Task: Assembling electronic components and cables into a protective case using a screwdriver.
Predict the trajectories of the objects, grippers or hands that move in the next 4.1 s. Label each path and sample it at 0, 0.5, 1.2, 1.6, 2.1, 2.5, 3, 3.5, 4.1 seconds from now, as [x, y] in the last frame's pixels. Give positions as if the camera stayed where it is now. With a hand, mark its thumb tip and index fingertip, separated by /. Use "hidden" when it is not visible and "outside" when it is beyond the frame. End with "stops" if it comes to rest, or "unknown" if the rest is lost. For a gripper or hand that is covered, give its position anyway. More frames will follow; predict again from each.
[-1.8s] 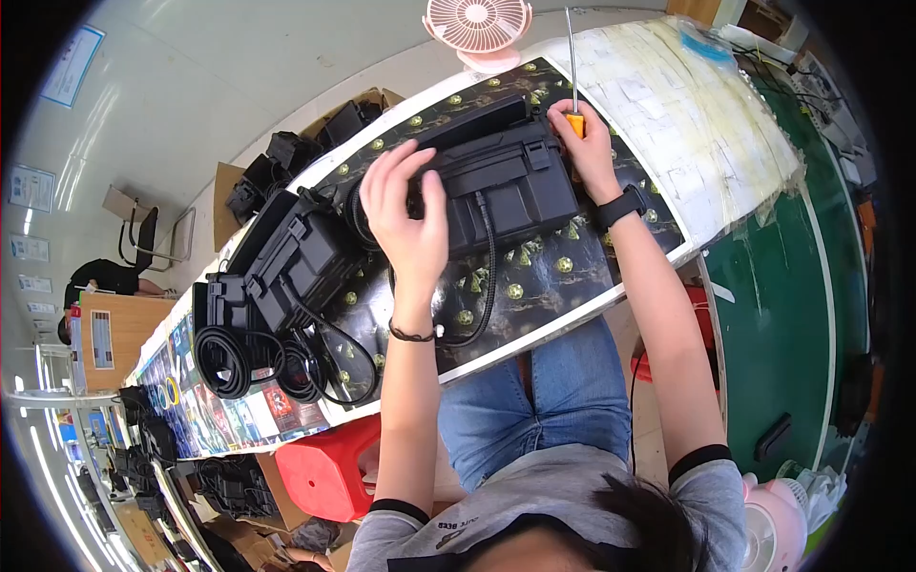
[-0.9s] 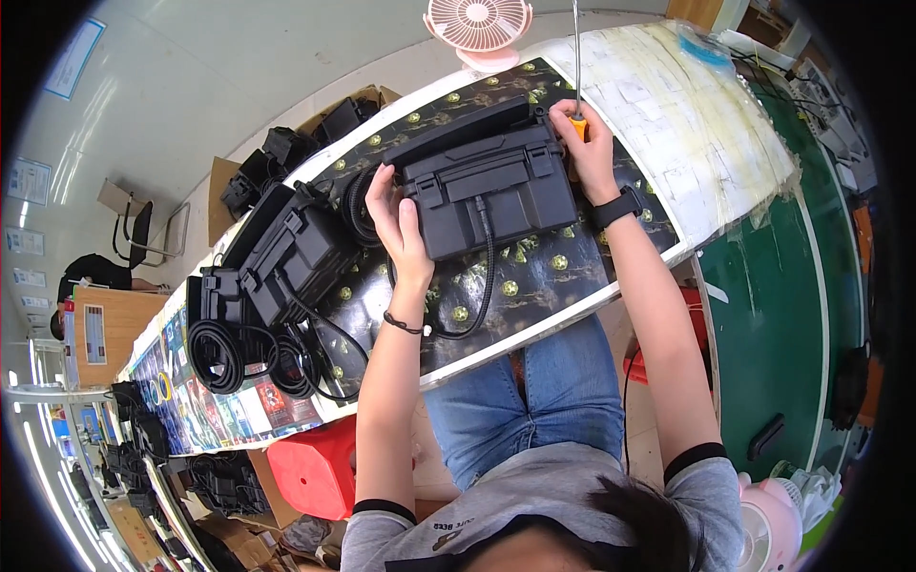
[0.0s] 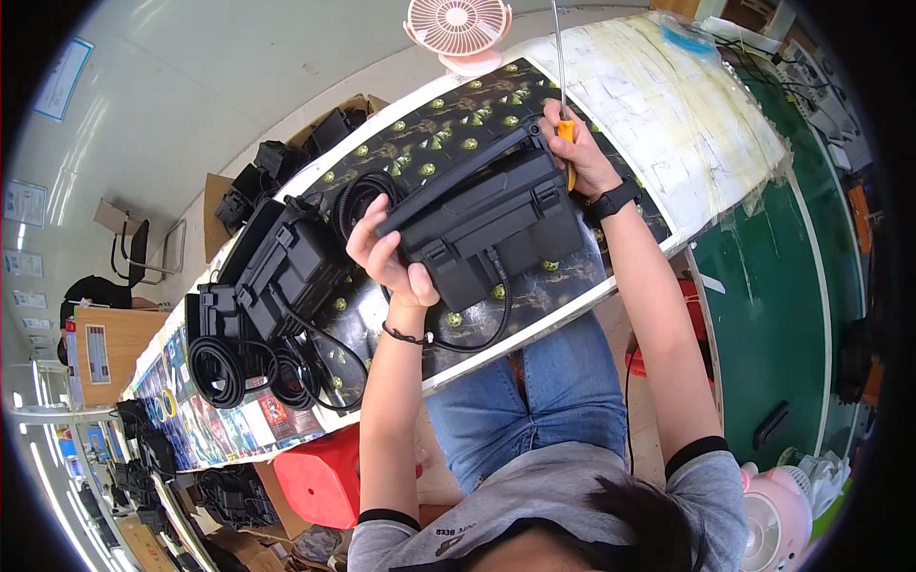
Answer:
black plastic case with panel: [484, 217] [482, 219] [482, 203] [504, 183] [502, 183] [525, 178] [459, 183] [368, 232] [384, 197]
coiled black cable: [366, 206] [366, 206] [366, 206] [366, 206] [353, 216] [431, 173] [441, 167] [345, 195] [342, 155]
left hand: [417, 263]/[389, 229] [417, 274]/[404, 232] [414, 231]/[409, 189] [413, 206]/[408, 175] [408, 219]/[383, 179] [474, 242]/[483, 224] [524, 200]/[538, 172] [409, 164]/[409, 167] [400, 155]/[362, 115]
right hand: [547, 140]/[551, 121] [548, 144]/[556, 127] [538, 120]/[546, 117] [552, 106]/[558, 107] [559, 103]/[555, 101] [545, 110]/[541, 108] [552, 104]/[540, 97] [553, 106]/[542, 100] [540, 113]/[531, 110]

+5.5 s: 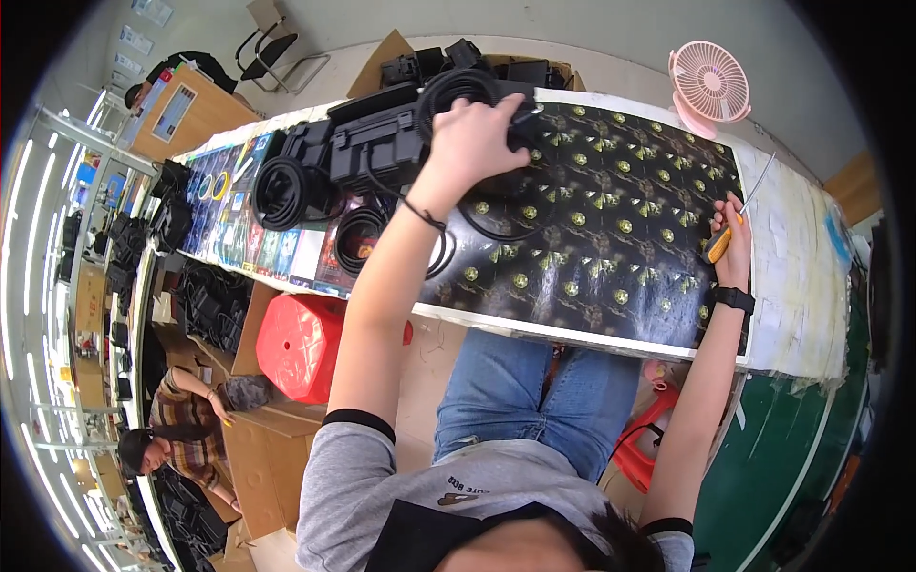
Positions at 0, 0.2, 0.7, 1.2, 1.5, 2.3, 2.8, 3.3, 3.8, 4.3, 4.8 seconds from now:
orange-handled screwdriver: [739, 216] [738, 215] [732, 213] [738, 217] [811, 320] [781, 521] [827, 462] [723, 299] [703, 368] [720, 358] [739, 231]
black plastic case with panel: [501, 154] [457, 143] [458, 143] [452, 148] stops
coiled black cable: [458, 106] [408, 107] [424, 105] stops
black plastic case with panel: hidden hidden hidden hidden hidden [817, 502] [839, 461] [826, 348] [713, 263] [721, 249] [691, 173]
coiled black cable: hidden hidden hidden hidden hidden hidden hidden hidden [699, 248] [697, 228] [656, 174]
red wire with white fuse holder: hidden hidden hidden hidden hidden hidden hidden [836, 372] [664, 176] [646, 200] [609, 204]
left hand: [519, 151]/[517, 97] [480, 139]/[472, 87] [477, 141]/[494, 97] [635, 200]/[640, 198] [622, 199]/[627, 200] [615, 196]/[620, 196] [621, 196]/[626, 196] [615, 186]/[621, 185] [591, 163]/[598, 161] [620, 185]/[627, 182] [611, 207]/[599, 151]
right hand: [730, 204]/[726, 193] [729, 203]/[725, 193] [721, 199]/[718, 192] [731, 203]/[733, 194] [811, 305]/[812, 296] [788, 509]/[790, 506] [835, 440]/[836, 437] [717, 295]/[716, 293] [703, 351]/[706, 342] [738, 335]/[740, 318] [747, 204]/[729, 197]

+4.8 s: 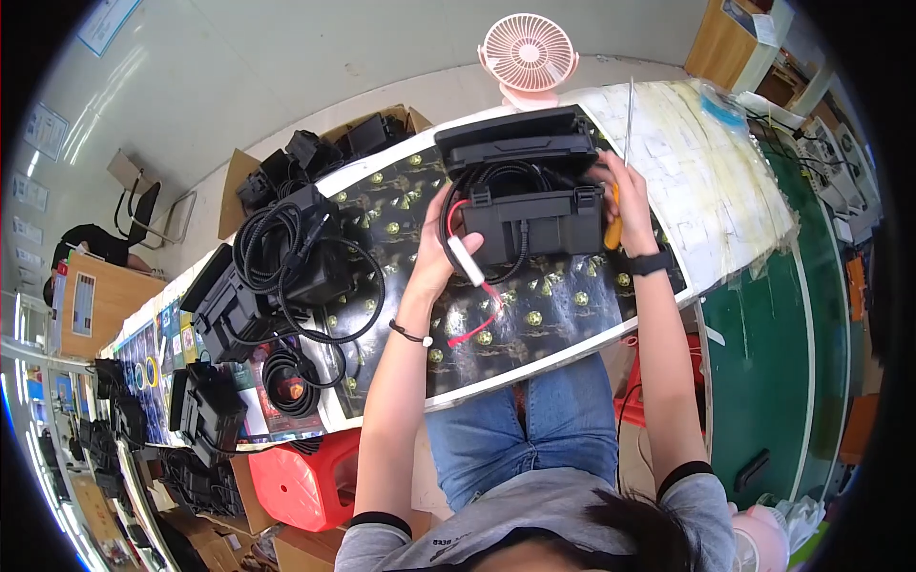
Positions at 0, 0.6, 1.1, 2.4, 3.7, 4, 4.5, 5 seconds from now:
orange-handled screwdriver: [620, 182] [603, 136] [592, 139] [598, 169] [623, 167] stops
black plastic case with panel: [525, 193] [530, 204] [543, 226] [529, 210] [547, 208] stops
coiled black cable: [512, 180] hidden hidden [519, 256] [412, 203] [435, 205] stops
red wire with white fuse holder: [467, 260] [487, 309] [487, 309] [487, 309] [487, 309] [487, 309] [491, 323] [458, 213]
left hand: [484, 239]/[450, 188] [448, 248]/[443, 187] [490, 264]/[442, 190] [451, 213]/[442, 192] [426, 225]/[409, 187] [466, 254]/[479, 219] [499, 298]/[503, 265] [429, 225]/[428, 181]
right hand: [616, 153]/[595, 155] [597, 162]/[577, 158] [597, 159]/[574, 159] [591, 160]/[577, 146] [609, 160]/[601, 142] [622, 161]/[609, 136] [614, 153]/[603, 134] [612, 158]/[602, 139]

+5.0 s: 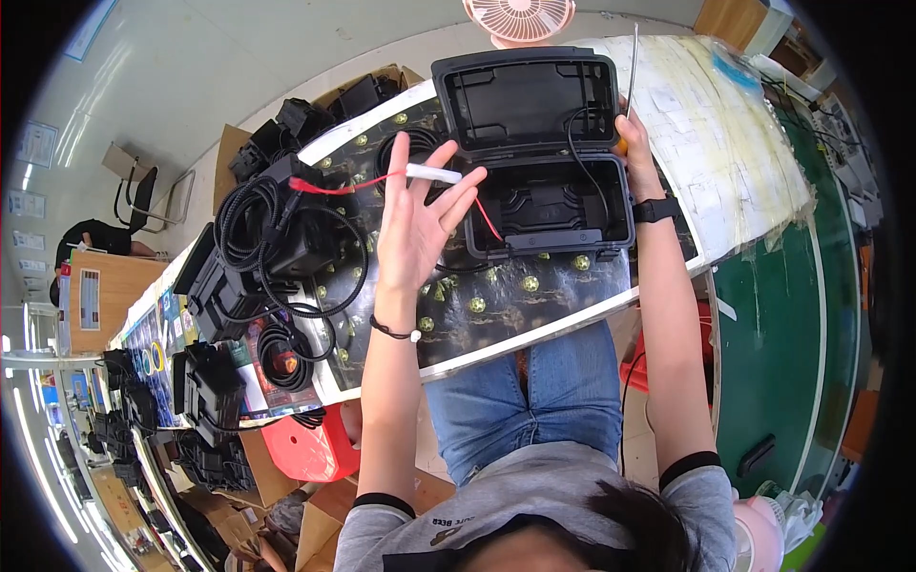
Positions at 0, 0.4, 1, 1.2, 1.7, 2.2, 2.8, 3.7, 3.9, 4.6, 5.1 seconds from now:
red wire with white fuse holder: [434, 173] [491, 206] [523, 185] [499, 183] [502, 214] [499, 212] [497, 211] [499, 221] stops
left hand: [407, 187]/[409, 140] [485, 210]/[493, 189] [517, 217]/[529, 180] [496, 209]/[502, 186] [534, 255]/[517, 222] [515, 260]/[493, 225] [510, 252]/[476, 235] [513, 252]/[491, 256] [509, 244]/[483, 253] [457, 183]/[420, 130] [459, 194]/[388, 128]
right hand: [615, 111]/[604, 91] [600, 117]/[591, 88] [595, 116]/[584, 87] [596, 115]/[588, 86] [605, 119]/[600, 85] [605, 118]/[603, 86] [605, 118]/[603, 88] [612, 127]/[602, 90] [605, 123]/[599, 91] [611, 138]/[606, 89] [620, 153]/[595, 92]

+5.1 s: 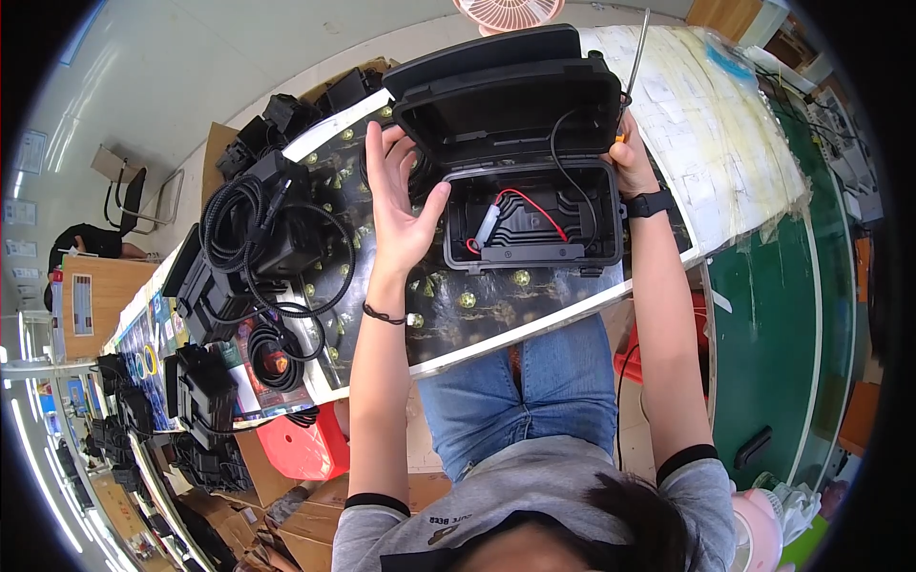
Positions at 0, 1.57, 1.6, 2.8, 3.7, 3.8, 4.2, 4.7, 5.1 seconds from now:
left hand: [446, 187]/[373, 122] [476, 225]/[428, 134] [480, 237]/[428, 135] [475, 197]/[442, 166] [487, 204]/[453, 173] [487, 203]/[451, 173] [487, 202]/[461, 175] [489, 202]/[462, 168] [551, 206]/[552, 195]
right hand: [612, 143]/[586, 82] [605, 104]/[595, 88] [606, 104]/[594, 88] [623, 92]/[586, 87] [619, 92]/[586, 88] [620, 92]/[586, 88] [621, 92]/[588, 89] [621, 93]/[588, 87] [604, 98]/[579, 92]

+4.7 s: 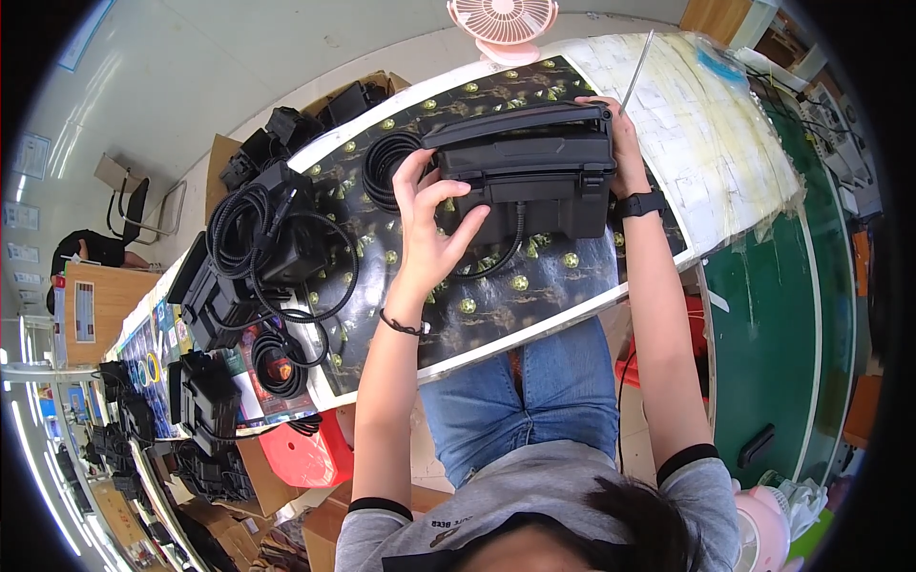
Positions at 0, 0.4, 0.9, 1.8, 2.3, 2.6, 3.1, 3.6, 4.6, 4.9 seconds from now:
orange-handled screwdriver: [621, 113] [609, 117] [592, 132] [589, 135] [589, 135] [586, 135] [579, 135] [575, 135] [589, 129] [588, 128]
black plastic case with panel: [522, 173] [515, 174] [498, 180] [490, 180] [489, 179] [486, 181] [484, 171] [487, 159] [510, 147] [509, 148]
left hand: [487, 210]/[460, 177] [547, 212]/[547, 201] [551, 213]/[542, 196] [544, 200]/[547, 199] [561, 223]/[561, 190] [552, 264]/[574, 193] [551, 227]/[572, 170] [543, 212]/[547, 175] [489, 179]/[477, 137] [489, 180]/[481, 143]
right hand: [613, 101]/[581, 97] [596, 106]/[573, 102] [572, 114]/[556, 107] [559, 125]/[550, 116] [560, 122]/[549, 113] [561, 119]/[545, 112] [557, 113]/[544, 104] [552, 116]/[539, 104] [574, 110]/[562, 108] [575, 108]/[563, 119]

